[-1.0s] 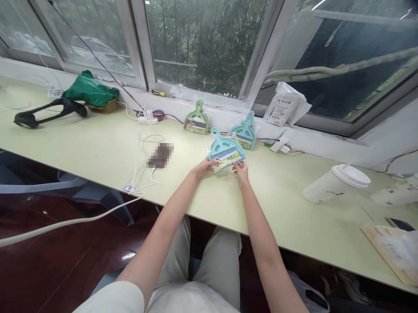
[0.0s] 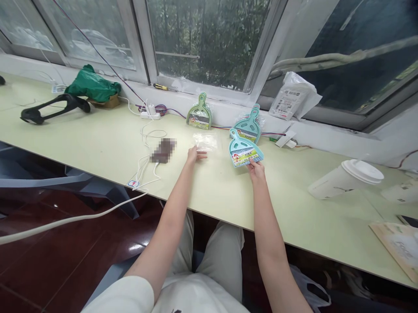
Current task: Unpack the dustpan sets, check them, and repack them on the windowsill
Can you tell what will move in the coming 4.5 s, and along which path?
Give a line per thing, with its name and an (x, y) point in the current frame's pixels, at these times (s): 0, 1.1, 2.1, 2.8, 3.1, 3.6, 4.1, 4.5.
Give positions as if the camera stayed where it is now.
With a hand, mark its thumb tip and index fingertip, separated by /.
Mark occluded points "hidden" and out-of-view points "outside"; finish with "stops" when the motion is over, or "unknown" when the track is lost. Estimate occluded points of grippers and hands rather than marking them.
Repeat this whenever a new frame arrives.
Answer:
light blue dustpan: (244, 150) (222, 153) (219, 157) (217, 161) (229, 165) (239, 167) (241, 173) (244, 165)
light blue hand brush: (244, 149) (221, 153) hidden (251, 175) (248, 169) (238, 167) (240, 174) (236, 167)
colorful label card: (246, 157) (231, 164) (298, 171) stops
clear plastic wrapper: (205, 142) (186, 134) stops
left hand: (194, 143)/(198, 146) (211, 145)/(213, 148) (210, 147)/(212, 150) (207, 152)/(204, 155) (219, 159)/(215, 163) (223, 163)/(228, 162) (226, 168)/(228, 170) (230, 158)/(228, 148)
right hand: (249, 159)/(252, 156) (236, 160)/(236, 164) unknown

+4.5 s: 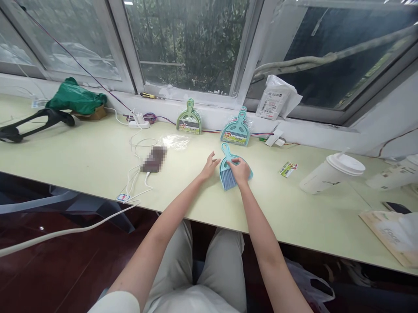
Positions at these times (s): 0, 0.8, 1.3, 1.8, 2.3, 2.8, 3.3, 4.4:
light blue dustpan: (236, 168) (210, 155) (207, 153) (211, 153) (216, 153) (216, 155) (217, 154) (224, 154)
light blue hand brush: (229, 170) (209, 154) (206, 153) (210, 153) (214, 152) (215, 153) (216, 152) (224, 152)
colorful label card: (288, 170) (248, 161) (239, 164) (231, 161) (221, 157) (223, 158) (221, 160) (228, 158)
clear plastic wrapper: (175, 142) (175, 142) (175, 142) (175, 142) (175, 142) (175, 142) (175, 142) (201, 161)
left hand: (222, 161)/(219, 152) (204, 154)/(202, 152) (202, 154)/(198, 151) (207, 153)/(202, 150) (215, 159)/(208, 152) (216, 159)/(210, 153) unknown
right hand: (228, 162)/(231, 162) (255, 167)/(258, 162) (239, 167)/(235, 164) unknown

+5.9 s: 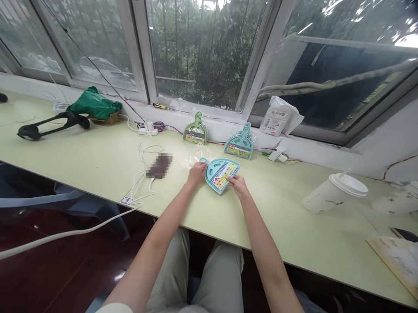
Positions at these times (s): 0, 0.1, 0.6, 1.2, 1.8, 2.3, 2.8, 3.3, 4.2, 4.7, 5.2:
light blue dustpan: (220, 173) (221, 172) (225, 164) (229, 160) (231, 161) (227, 161) (226, 163) (222, 164) (216, 165) (225, 162) (231, 160)
light blue hand brush: (219, 172) (220, 170) (224, 163) (228, 159) (230, 159) (226, 159) (225, 161) (221, 162) (214, 162) (223, 160) (230, 159)
colorful label card: (225, 177) (224, 176) (229, 170) (233, 168) (234, 168) (230, 168) (230, 169) (227, 169) (227, 168) (228, 169) (233, 167)
clear plastic wrapper: (198, 158) (204, 157) (207, 157) (224, 154) (228, 154) (225, 155) (223, 158) (217, 160) (214, 160) (224, 157) (230, 157)
left hand: (207, 167)/(210, 167) (212, 168)/(215, 166) (213, 164)/(216, 164) (222, 171)/(225, 167) (225, 172)/(221, 164) (220, 168)/(218, 163) (218, 168)/(219, 167) (217, 171)/(221, 169) (219, 172)/(225, 165) (216, 164)/(205, 154) (223, 169)/(224, 165)
right hand: (225, 177)/(227, 175) (223, 176)/(226, 174) (228, 172)/(231, 170) (232, 171)/(236, 168) (232, 170)/(237, 167) (229, 170)/(234, 167) (226, 171)/(230, 169) (223, 172)/(227, 170) (220, 173)/(224, 169) (226, 170)/(229, 168) (232, 169)/(235, 168)

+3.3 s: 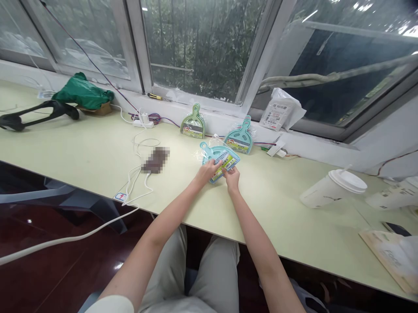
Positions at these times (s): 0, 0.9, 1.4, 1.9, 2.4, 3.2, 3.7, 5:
light blue dustpan: (221, 159) (214, 160) (223, 157) (229, 155) (215, 154) (214, 158) (218, 161) (236, 140)
light blue hand brush: (219, 156) (212, 157) (222, 155) (229, 153) (215, 152) (214, 156) (218, 159) (236, 138)
colorful label card: (225, 164) (225, 163) (226, 164) (231, 163) (216, 161) (214, 164) (218, 168) (233, 149)
clear plastic wrapper: (216, 155) (211, 155) (222, 153) (227, 153) (215, 157) (215, 159) (218, 162) (236, 138)
left hand: (215, 166)/(219, 164) (217, 167)/(223, 160) (214, 159)/(203, 148) (222, 164)/(222, 160) (208, 159)/(206, 156) (206, 162)/(207, 160) (212, 167)/(213, 165) (222, 146)/(223, 140)
right hand: (221, 168)/(226, 165) (218, 168)/(222, 164) (225, 165)/(228, 163) (231, 164)/(233, 163) (223, 167)/(221, 168) (232, 167)/(228, 166) (234, 165)/(233, 167) (246, 149)/(252, 146)

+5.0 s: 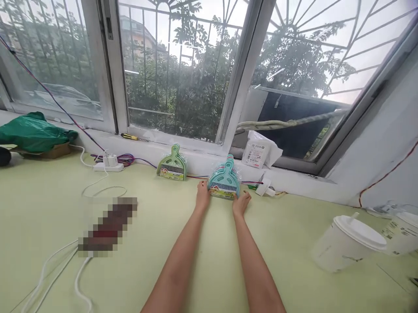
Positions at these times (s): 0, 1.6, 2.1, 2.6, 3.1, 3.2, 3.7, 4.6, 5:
green dustpan: (172, 166) (172, 166) (176, 170) (180, 174) (197, 222) (200, 226) (206, 221) (213, 224) (213, 246)
green hand brush with gray bristles: (172, 165) (172, 165) (176, 169) (180, 173) (196, 221) (199, 225) (205, 220) (212, 223) (212, 245)
colorful label card: (171, 175) (171, 175) (176, 179) (181, 183) (201, 229) (204, 236) (211, 231) (221, 228) (225, 243)
clear plastic wrapper: (172, 164) (172, 164) (176, 168) (180, 172) (195, 223) (199, 228) (204, 227) (205, 224) (198, 234)
left hand: (210, 190)/(209, 183) (166, 182)/(159, 173) unknown
right hand: (236, 193)/(243, 188) (201, 233)/(201, 221) (201, 230)/(199, 219) (201, 230)/(199, 220) (223, 228)/(219, 217) (217, 231)/(213, 226) (217, 227)/(217, 227) (222, 233)/(224, 224) (228, 246)/(224, 233)

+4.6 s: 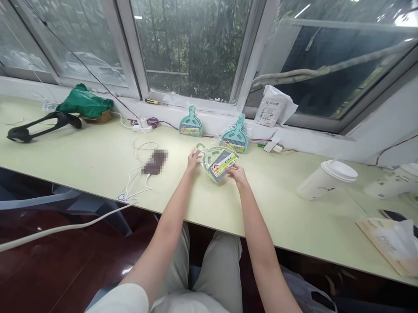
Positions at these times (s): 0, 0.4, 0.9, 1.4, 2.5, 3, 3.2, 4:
green dustpan: (217, 162) (217, 173) (239, 162) (238, 161) (227, 163) (227, 164) (225, 162) (217, 153)
green hand brush with gray bristles: (217, 161) (217, 172) (238, 161) (237, 161) (225, 165) (225, 166) (222, 165) (227, 166)
colorful label card: (223, 164) (225, 172) (244, 165) (242, 164) (256, 178) stops
clear plastic wrapper: (212, 159) (207, 164) (200, 155) (166, 146) (169, 150) stops
left hand: (197, 148)/(195, 148) (207, 161)/(206, 159) (187, 152)/(190, 154) (182, 149)/(186, 151) (217, 159)/(219, 157) (218, 158)/(223, 159) (214, 158)/(215, 159) (207, 155)/(209, 148)
right hand: (224, 168)/(227, 165) (227, 175)/(226, 170) (243, 170)/(246, 167) (241, 169)/(245, 166) (236, 161)/(233, 164) (232, 161)/(232, 162) (229, 162)/(229, 162) (232, 161)/(233, 161)

